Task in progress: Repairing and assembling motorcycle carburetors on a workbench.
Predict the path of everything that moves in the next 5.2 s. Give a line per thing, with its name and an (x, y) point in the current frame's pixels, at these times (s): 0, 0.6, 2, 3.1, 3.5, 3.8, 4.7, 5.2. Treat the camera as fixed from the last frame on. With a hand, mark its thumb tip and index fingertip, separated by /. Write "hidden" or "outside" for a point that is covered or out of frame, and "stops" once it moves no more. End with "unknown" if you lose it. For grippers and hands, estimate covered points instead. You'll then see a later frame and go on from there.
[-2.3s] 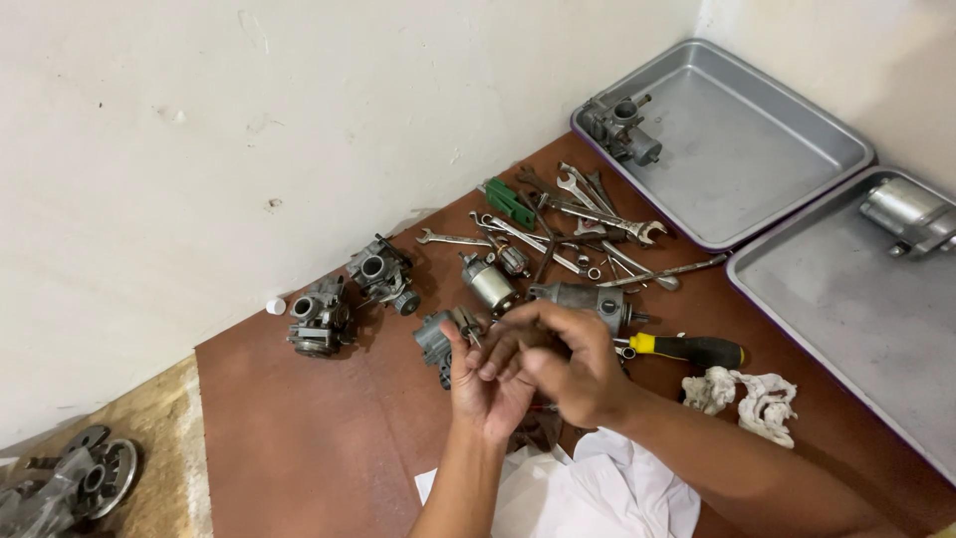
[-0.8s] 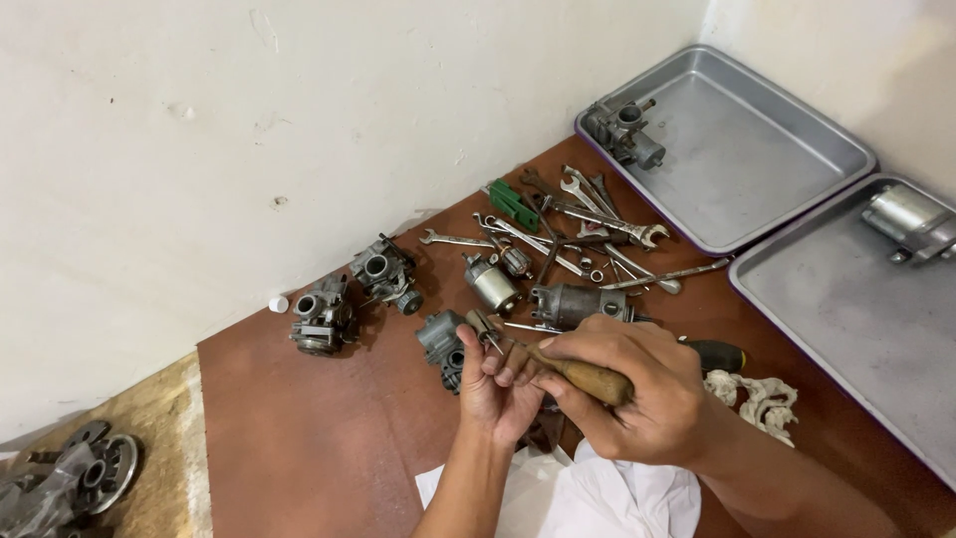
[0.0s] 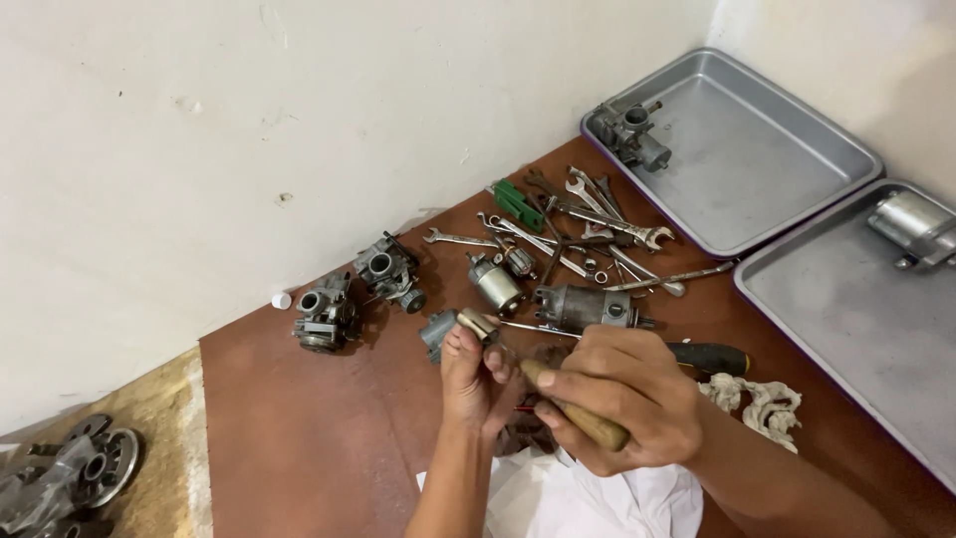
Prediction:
brass throttle slide with needle: (478, 324) (466, 334) (505, 333) (476, 342) (470, 339) (477, 342) (517, 353) (527, 375)
small wooden-handled pick tool: (565, 400) (555, 347) (575, 316) (562, 338) (562, 349) (558, 349) hidden hidden
left hand: (463, 335)/(488, 324) (485, 355)/(471, 315) (515, 331)/(504, 313) (491, 356)/(483, 321) (483, 347)/(480, 321) (500, 345)/(484, 320) (319, 317)/(330, 285) (453, 334)/(415, 300)
right hand: (543, 404)/(548, 382) (536, 349)/(535, 335) (532, 316)/(526, 315) (514, 354)/(513, 333) (516, 346)/(509, 338) (515, 339)/(507, 340) (532, 345)/(539, 345) (537, 349)/(558, 354)

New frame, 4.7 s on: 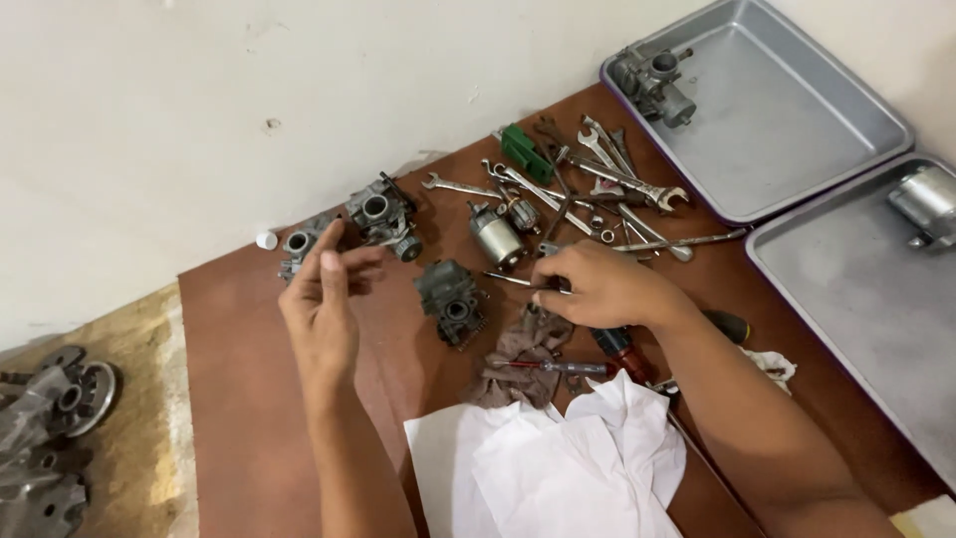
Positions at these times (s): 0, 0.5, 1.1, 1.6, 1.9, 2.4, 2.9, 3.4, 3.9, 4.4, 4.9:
brass throttle slide with needle: (535, 303) (538, 329) (535, 324) (543, 324) stops
small wooden-handled pick tool: hidden hidden hidden (526, 286) (524, 325) (514, 433) (491, 434) (532, 355) (514, 397) (502, 409) (491, 419)
grey metal carburetor: (451, 300) (451, 300) (454, 298) (431, 286) (385, 279) (408, 283) (448, 288) (443, 287) (441, 285) (471, 291) (454, 287)
left hand: (322, 253)/(335, 220) (461, 285)/(421, 247) (466, 301)/(434, 254) (416, 256)/(423, 250) (346, 239)/(386, 244) (370, 258)/(403, 244) (420, 262)/(436, 248) (412, 268)/(408, 232) (419, 274)/(414, 239) (460, 270)/(443, 253) (437, 263)/(431, 246)
right hand: (546, 299)/(552, 300) (546, 306)/(567, 312) (547, 305)/(563, 308) (536, 299)/(531, 292) (519, 307)/(514, 309) (491, 393)/(479, 388) (476, 395)/(496, 398) (512, 380)/(494, 379) (495, 407)/(493, 413) (506, 390)/(518, 387) (485, 408)/(500, 394)

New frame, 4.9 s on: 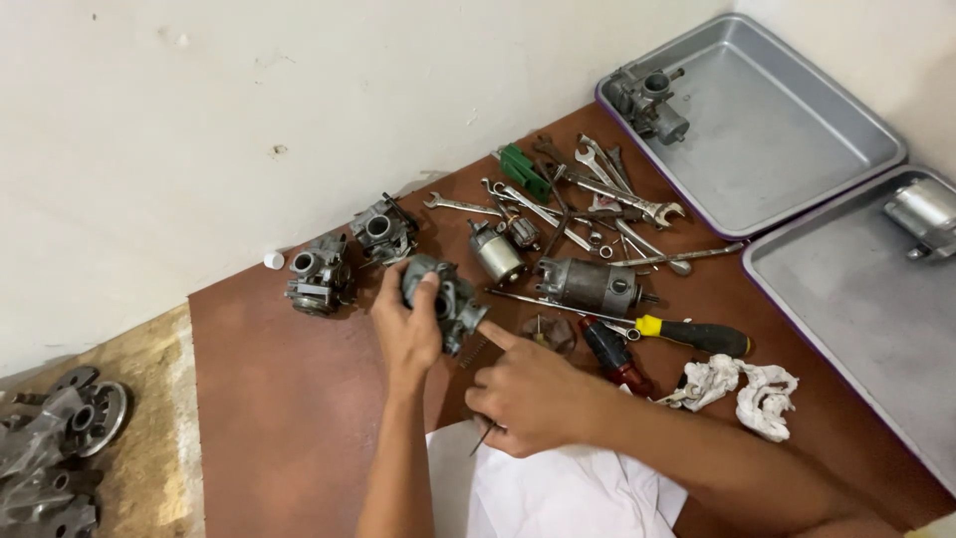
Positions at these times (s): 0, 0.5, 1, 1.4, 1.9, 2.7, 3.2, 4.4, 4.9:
small wooden-handled pick tool: (485, 435) (511, 354) (520, 351) (516, 354) (516, 358) (519, 365) (524, 365) (520, 364) (536, 352)
grey metal carburetor: (447, 303) (440, 298) (438, 301) (438, 300) (439, 306) (437, 317) (426, 316) (429, 314) (307, 317)
left hand: (430, 280)/(425, 263) (425, 283)/(412, 254) (411, 289)/(397, 256) (411, 290)/(399, 257) (416, 298)/(399, 261) (416, 330)/(397, 275) (405, 334)/(386, 277) (407, 333)/(393, 273) (267, 337)/(292, 301)
right hand: (479, 423)/(495, 410) (551, 301)/(524, 333) (584, 276)/(545, 308) (552, 309)/(515, 336) (558, 289)/(520, 317) (573, 287)/(538, 317) (580, 284)/(540, 315) (574, 279)/(538, 313) (599, 264)/(552, 305)

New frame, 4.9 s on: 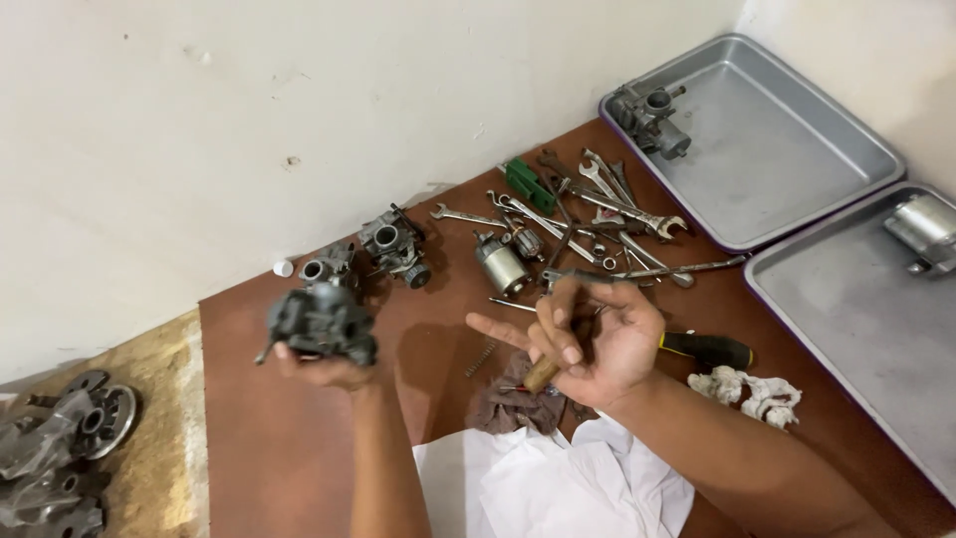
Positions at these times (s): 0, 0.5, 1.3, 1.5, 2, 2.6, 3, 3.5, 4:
small wooden-handled pick tool: (550, 363) (497, 391) (477, 451) (498, 432) stops
grey metal carburetor: (321, 324) (333, 311) (361, 306) (374, 305) (421, 306) (457, 292) (460, 302) (454, 296) (433, 312)
left hand: (282, 343)/(307, 308) (275, 326)/(334, 321) (320, 298)/(357, 270) (330, 296)/(361, 269) (384, 283)/(404, 253) (391, 314)/(421, 234) (370, 328)/(442, 243) (388, 327)/(411, 220) (427, 271)/(404, 250)
right hand: (612, 277)/(566, 317) (500, 411)/(482, 401) (493, 433)/(487, 425) (462, 406)/(469, 397) (469, 364)/(460, 300) (480, 328)/(489, 277) (484, 332)/(491, 289) (480, 335)/(487, 278) (470, 337)/(456, 290)

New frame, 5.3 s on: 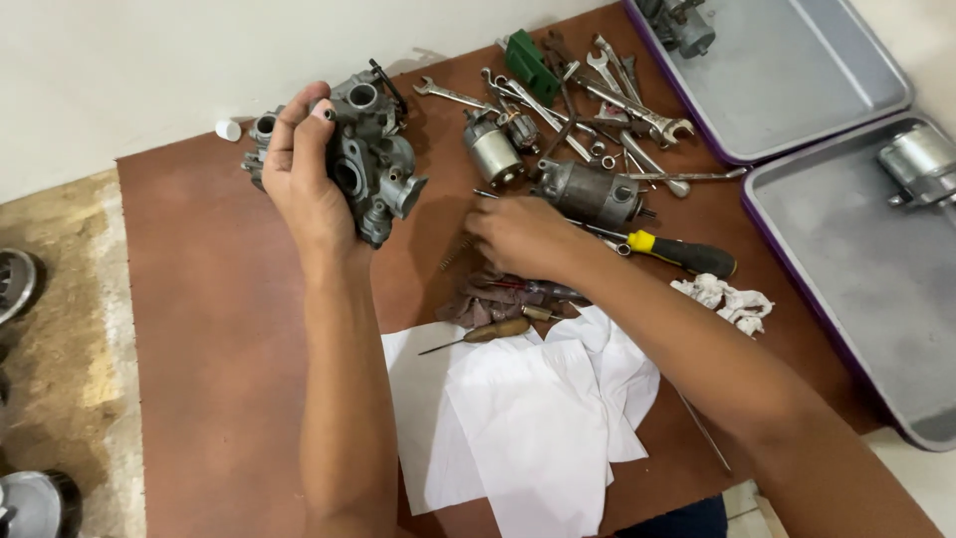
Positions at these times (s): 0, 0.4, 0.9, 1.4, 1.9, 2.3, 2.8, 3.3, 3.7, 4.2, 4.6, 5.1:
grey metal carburetor: (367, 172) (363, 170) (389, 175) (434, 175) (483, 191) (508, 206) (513, 210) (520, 213) (522, 209) (522, 206) (519, 206) (530, 207)
metal coil spring: (456, 254) (506, 275) (534, 280) stops
long screwdriver with red and black handle: (629, 260) (629, 260) (629, 260) (601, 255) (590, 249) (583, 253) (591, 236) (585, 211) (598, 154) (632, 22) outside outside
left hand: (319, 114)/(323, 86) (309, 112)/(316, 83) (339, 111)/(344, 83) (412, 126)/(402, 91) (498, 152)/(476, 122) (527, 176)/(509, 146) (534, 188)/(519, 160) (542, 203)/(528, 171) (543, 208)/(528, 162) (521, 212)/(528, 163) (518, 211)/(526, 164) (531, 220)/(538, 175)
right hand: (486, 244)/(484, 233) (543, 281)/(552, 275) (604, 254)/(607, 247) (595, 269)/(621, 241) (584, 269)/(602, 235) (579, 273)/(594, 238) (580, 259)/(597, 225) (582, 217)/(588, 194) (603, 132)/(600, 116) outside outside outside

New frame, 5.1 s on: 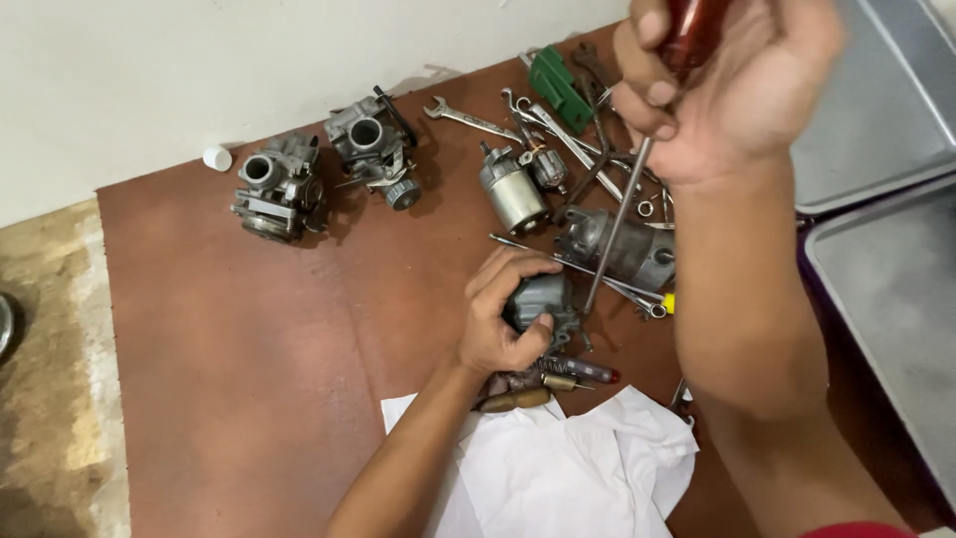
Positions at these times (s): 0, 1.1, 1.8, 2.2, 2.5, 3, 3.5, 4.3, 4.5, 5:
grey metal carburetor: (544, 308) (555, 319) (558, 326) (558, 324) (562, 324) (560, 320) (559, 316) stops
long screwdriver with red and black handle: (690, 33) (613, 25) (604, 32) (596, 34) (585, 23) (583, 19) (582, 12) (584, 17) (610, 10) (587, 9)
left hand: (545, 323)/(555, 270) (555, 329)/(567, 282) (561, 332)/(570, 286) (559, 330)/(571, 282) (562, 328)/(571, 283) (560, 322)/(570, 280) stops

